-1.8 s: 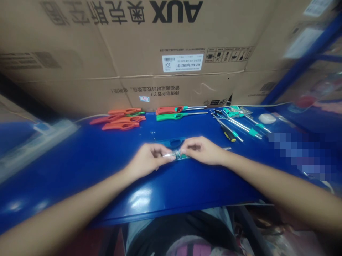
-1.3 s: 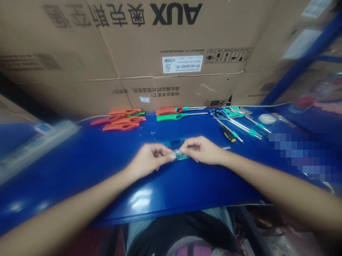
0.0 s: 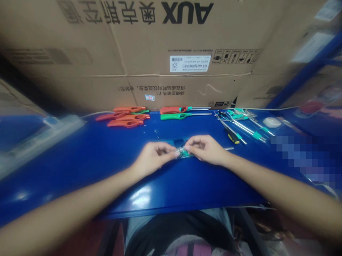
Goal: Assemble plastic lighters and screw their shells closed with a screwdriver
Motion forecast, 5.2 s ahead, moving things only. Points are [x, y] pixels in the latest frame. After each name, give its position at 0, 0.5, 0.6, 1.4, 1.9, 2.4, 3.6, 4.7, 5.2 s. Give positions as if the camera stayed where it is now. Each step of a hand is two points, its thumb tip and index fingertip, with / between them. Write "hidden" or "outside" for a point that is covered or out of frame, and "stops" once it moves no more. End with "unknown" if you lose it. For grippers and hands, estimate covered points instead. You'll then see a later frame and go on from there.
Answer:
left hand: [179, 154]/[177, 154] [180, 153]/[177, 152] [180, 153]/[177, 152] [171, 160]/[173, 157] [171, 160]/[172, 158] [171, 160]/[172, 159] [172, 160]/[172, 160] [173, 159]/[173, 157] [172, 149]/[174, 135]
right hand: [183, 149]/[186, 150] [182, 147]/[187, 149] [183, 148]/[187, 149] [190, 155]/[189, 155] [192, 159]/[191, 156] [195, 158]/[192, 159] [191, 169]/[175, 156] [193, 144]/[193, 144] [192, 137]/[193, 135]

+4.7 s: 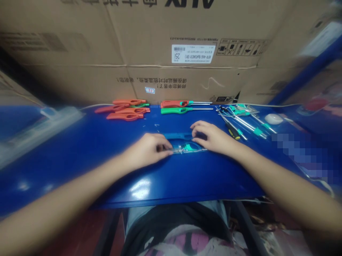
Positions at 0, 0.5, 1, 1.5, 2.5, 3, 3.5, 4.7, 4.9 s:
blue lighter body with mechanism and metal nozzle: [181, 149] [181, 149] [181, 151] [182, 151] [181, 145] [180, 145] [178, 148] [180, 141] [178, 138]
blue plastic shell half: [176, 136] [178, 134] [180, 145] [181, 148] [181, 142] [179, 142] [178, 146] [180, 139] [178, 136]
left hand: [173, 152]/[173, 150] [172, 142]/[174, 129] [174, 152]/[177, 144] [173, 154]/[178, 145] [173, 148]/[174, 145] [173, 149]/[173, 144] [174, 152]/[174, 144] [173, 147]/[172, 141] [171, 144]/[173, 136]
right hand: [193, 139]/[193, 139] [193, 131]/[194, 129] [190, 151]/[187, 142] [190, 155]/[188, 145] [190, 148]/[189, 144] [190, 142]/[188, 140] [188, 151]/[183, 144] [193, 139]/[191, 139] [192, 137]/[191, 134]

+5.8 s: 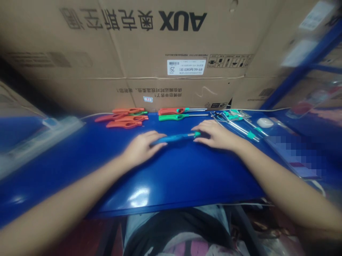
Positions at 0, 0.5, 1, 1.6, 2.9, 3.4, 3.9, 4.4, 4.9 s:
blue lighter body with mechanism and metal nozzle: [172, 140] [173, 144] [172, 150] [175, 146] [180, 149] [183, 158] [185, 158] [192, 161] [187, 155]
blue plastic shell half: [171, 138] [172, 142] [171, 148] [174, 144] [180, 147] [182, 156] [184, 156] [192, 159] [187, 153]
small green nozzle collar: [197, 134] [190, 139] [191, 145] [193, 140] [201, 143] [206, 147] [211, 150] [216, 154] hidden
black and yellow screwdriver: hidden hidden hidden hidden [220, 130] [188, 137] [194, 131] [203, 127] [201, 129]
left hand: [166, 144]/[167, 137] [169, 150]/[170, 145] [171, 156]/[168, 157] [171, 152]/[174, 141] [168, 155]/[173, 147] [175, 166]/[180, 155] [177, 168]/[183, 156] [184, 170]/[188, 157] [183, 166]/[184, 152]
right hand: [196, 137]/[193, 133] [192, 142]/[190, 139] [193, 146]/[194, 148] [193, 142]/[194, 142] [221, 135]/[220, 127] [185, 138]/[184, 138] [192, 128]/[192, 130] [212, 109]/[206, 119] [209, 111]/[203, 123]

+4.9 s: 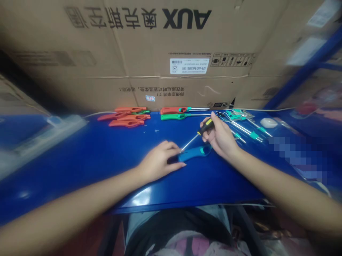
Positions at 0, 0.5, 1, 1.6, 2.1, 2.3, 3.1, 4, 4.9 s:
blue lighter body with mechanism and metal nozzle: [189, 154] [190, 154] [189, 155] [190, 155] [196, 154] [194, 155] [188, 157] [192, 155] [188, 158]
blue plastic shell half: [189, 153] [189, 153] [189, 153] [189, 153] [196, 152] [194, 153] [187, 155] [191, 153] [187, 156]
black and yellow screwdriver: [204, 129] [203, 129] [202, 130] [202, 131] [200, 123] [199, 126] [200, 128] [210, 119] [198, 132]
left hand: [185, 166]/[186, 151] [182, 156]/[183, 155] [181, 156]/[181, 155] [183, 157]/[181, 156] [192, 156]/[189, 156] [191, 157]/[188, 157] [184, 163]/[189, 151] [185, 154]/[185, 153] [186, 165]/[191, 151]
right hand: [212, 110]/[206, 122] [213, 110]/[204, 124] [212, 112]/[205, 124] [207, 117]/[203, 122] [191, 139]/[196, 108] [190, 140]/[192, 110] [192, 137]/[201, 109] [203, 125]/[216, 95] [189, 142]/[195, 114]

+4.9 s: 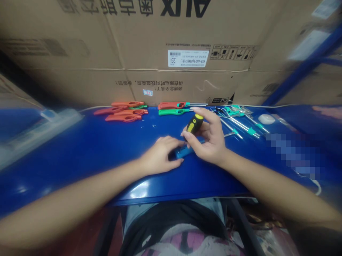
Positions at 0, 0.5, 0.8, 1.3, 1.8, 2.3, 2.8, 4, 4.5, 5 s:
black and yellow screwdriver: [194, 126] [190, 128] [187, 126] [187, 128] [190, 129] [188, 129] [188, 125] [191, 132] [189, 130] [190, 135]
right hand: [185, 136]/[192, 108] [184, 140]/[188, 113] [185, 137]/[184, 111] [188, 134]/[181, 112] [189, 135]/[181, 113] [185, 137]/[178, 115] [185, 134]/[181, 108] [190, 138]/[181, 121] [194, 130]/[180, 117] [186, 143]/[176, 124]

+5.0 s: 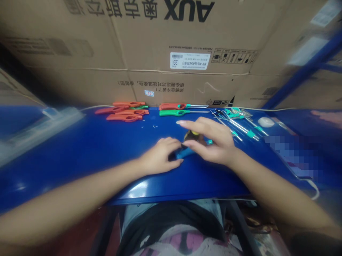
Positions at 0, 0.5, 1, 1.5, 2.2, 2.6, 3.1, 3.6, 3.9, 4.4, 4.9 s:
black and yellow screwdriver: [191, 136] [192, 135] [190, 128] [191, 130] [190, 129] [188, 129] [191, 132] [190, 134] [191, 134] [189, 131] [188, 129]
right hand: [186, 143]/[177, 125] [190, 139]/[182, 123] [192, 130]/[181, 113] [190, 132]/[182, 117] [193, 130]/[184, 114] [194, 129]/[184, 114] [191, 132]/[183, 119] [191, 137]/[181, 120] [187, 140]/[182, 124] [192, 134]/[180, 119] [193, 128]/[180, 116]

